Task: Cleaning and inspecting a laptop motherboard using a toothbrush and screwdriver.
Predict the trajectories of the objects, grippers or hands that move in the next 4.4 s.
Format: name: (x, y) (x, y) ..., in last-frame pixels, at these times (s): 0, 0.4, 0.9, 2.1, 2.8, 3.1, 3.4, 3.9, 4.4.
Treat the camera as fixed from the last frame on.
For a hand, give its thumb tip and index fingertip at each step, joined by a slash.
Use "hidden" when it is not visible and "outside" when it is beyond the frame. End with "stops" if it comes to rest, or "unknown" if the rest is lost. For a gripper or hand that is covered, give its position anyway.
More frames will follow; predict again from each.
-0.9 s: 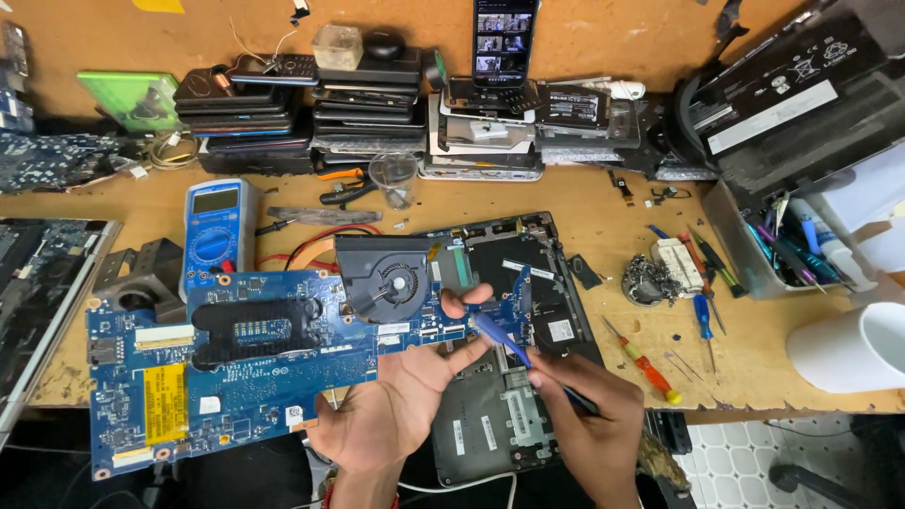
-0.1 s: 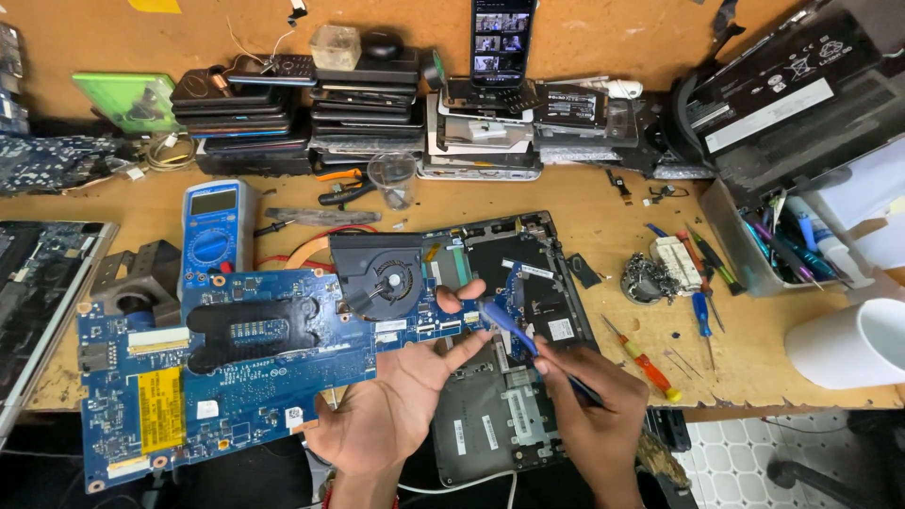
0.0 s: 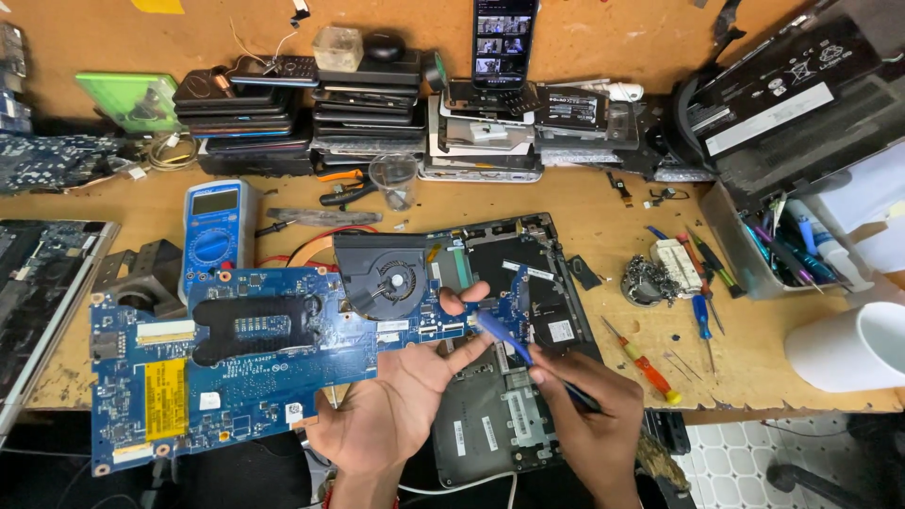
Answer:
blue laptop motherboard with fan: (324, 336) (323, 337) (312, 335) (300, 337) (304, 339) (300, 340) (309, 347) (322, 352) (330, 356)
blue toothbrush: (536, 363) (548, 353) (551, 350) (592, 342) (605, 346) (604, 349) (607, 354) (567, 376) (546, 391)
left hand: (291, 389)/(408, 270) (285, 390)/(409, 272) (279, 383)/(400, 272) (261, 378)/(368, 276) (259, 384)/(369, 291) (257, 378)/(366, 289) (264, 384)/(392, 293) (272, 406)/(408, 295) (275, 413)/(433, 306)
right hand: (540, 367)/(542, 338) (545, 363)/(545, 338) (544, 360)/(547, 334) (585, 352)/(592, 331) (601, 350)/(617, 329) (602, 352)/(618, 331) (604, 356)/(617, 337) (565, 377)/(576, 355) (540, 388)/(549, 367)

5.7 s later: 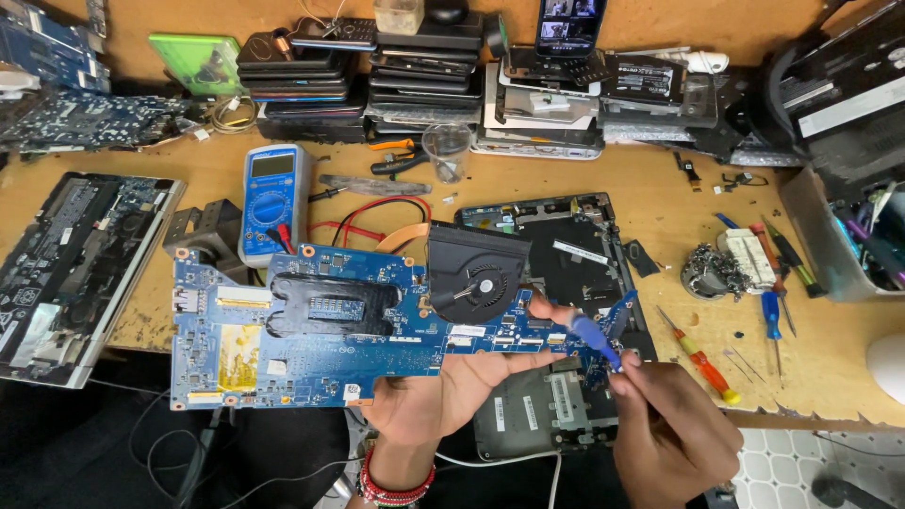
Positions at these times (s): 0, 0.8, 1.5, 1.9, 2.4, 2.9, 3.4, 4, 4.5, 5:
blue laptop motherboard with fan: (407, 325) (447, 325) (468, 318) (471, 321) (473, 321) (475, 325) (463, 289) (574, 316) (571, 327) (571, 325)
blue toothbrush: (624, 372) (591, 372) (568, 380) (569, 381) (570, 381) (574, 385) (706, 336) (806, 429) (769, 399) (786, 285)
left hand: (354, 373)/(505, 276) (400, 341)/(536, 282) (366, 348)/(504, 245) (399, 358)/(500, 253) (412, 357)/(497, 255) (371, 344)/(505, 248) (415, 329)/(519, 264) (439, 288)/(459, 253) (496, 288)/(477, 243) (459, 371)/(455, 357)
right hand: (616, 373)/(630, 359) (592, 378)/(603, 356) (571, 384)/(574, 361) (573, 384)/(574, 360) (572, 386)/(575, 361) (574, 387)/(579, 364) (662, 348)/(644, 314) (740, 399)/(731, 381) (715, 418)/(718, 395) (795, 320)/(806, 285)

